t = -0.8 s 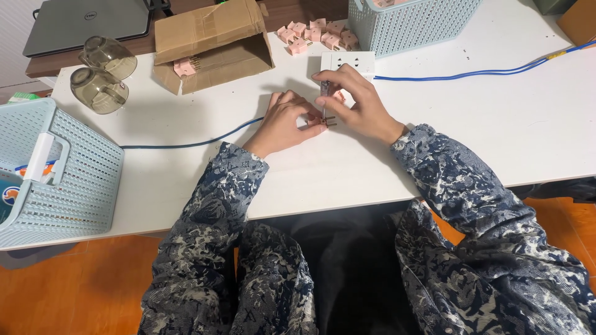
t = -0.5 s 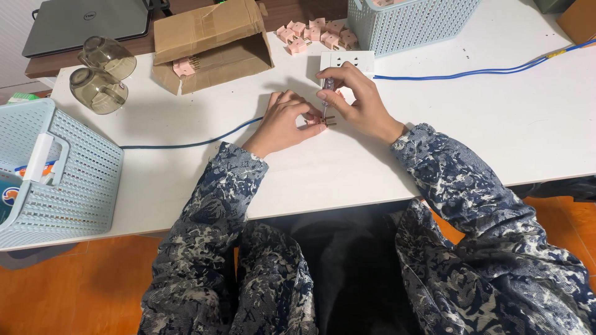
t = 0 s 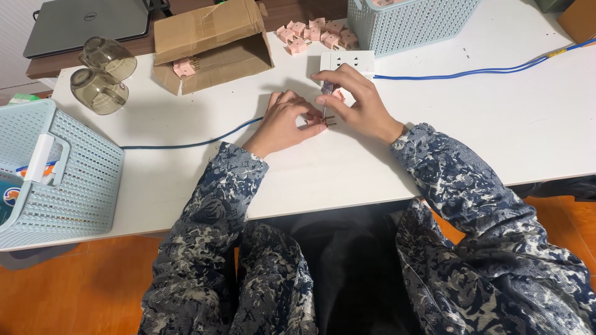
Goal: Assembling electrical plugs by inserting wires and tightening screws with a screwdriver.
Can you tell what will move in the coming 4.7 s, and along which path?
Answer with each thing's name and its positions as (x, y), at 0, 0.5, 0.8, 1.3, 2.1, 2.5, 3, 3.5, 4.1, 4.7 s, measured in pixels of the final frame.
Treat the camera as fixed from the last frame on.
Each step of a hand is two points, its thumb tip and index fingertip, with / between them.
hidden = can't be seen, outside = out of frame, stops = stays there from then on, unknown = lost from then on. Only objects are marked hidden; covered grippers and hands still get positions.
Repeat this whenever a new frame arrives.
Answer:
small clear-handled screwdriver: (326, 93) (325, 93) (325, 93) (325, 91) (326, 94) (360, 54) (348, 98) (344, 94) (344, 90) (340, 105)
pink plug cover: (338, 95) (338, 95) (338, 95) (338, 95) (338, 95) (338, 95) (331, 100) (327, 95) (316, 92) (316, 105)
left hand: (322, 129)/(321, 119) (323, 128)/(321, 118) (323, 128)/(320, 119) (322, 129)/(320, 118) (325, 129)/(320, 125) (325, 126)/(324, 111) (315, 108)/(315, 96) (314, 107)/(317, 93) (315, 99)/(313, 107) (305, 105)/(305, 95)
right hand: (321, 96)/(315, 73) (326, 91)/(315, 72) (322, 94)/(315, 73) (323, 94)/(319, 70) (323, 95)/(320, 77) (353, 66)/(349, 50) (337, 108)/(336, 99) (330, 99)/(331, 92) (319, 104)/(321, 79) (322, 115)/(318, 98)

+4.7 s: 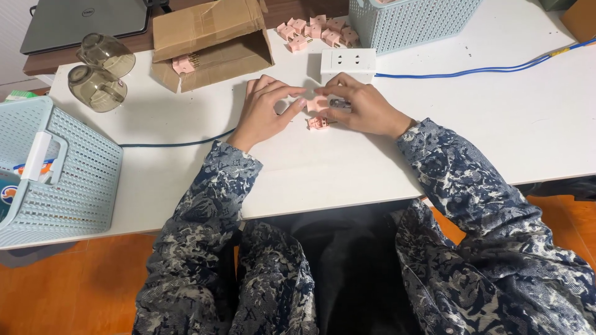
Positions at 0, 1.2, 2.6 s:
small clear-handled screwdriver: (340, 103) (338, 116) (338, 116)
pink plug cover: (317, 103) (317, 120) (318, 119)
right hand: (322, 113)/(318, 96) (322, 128)/(319, 111) (322, 128)/(323, 112)

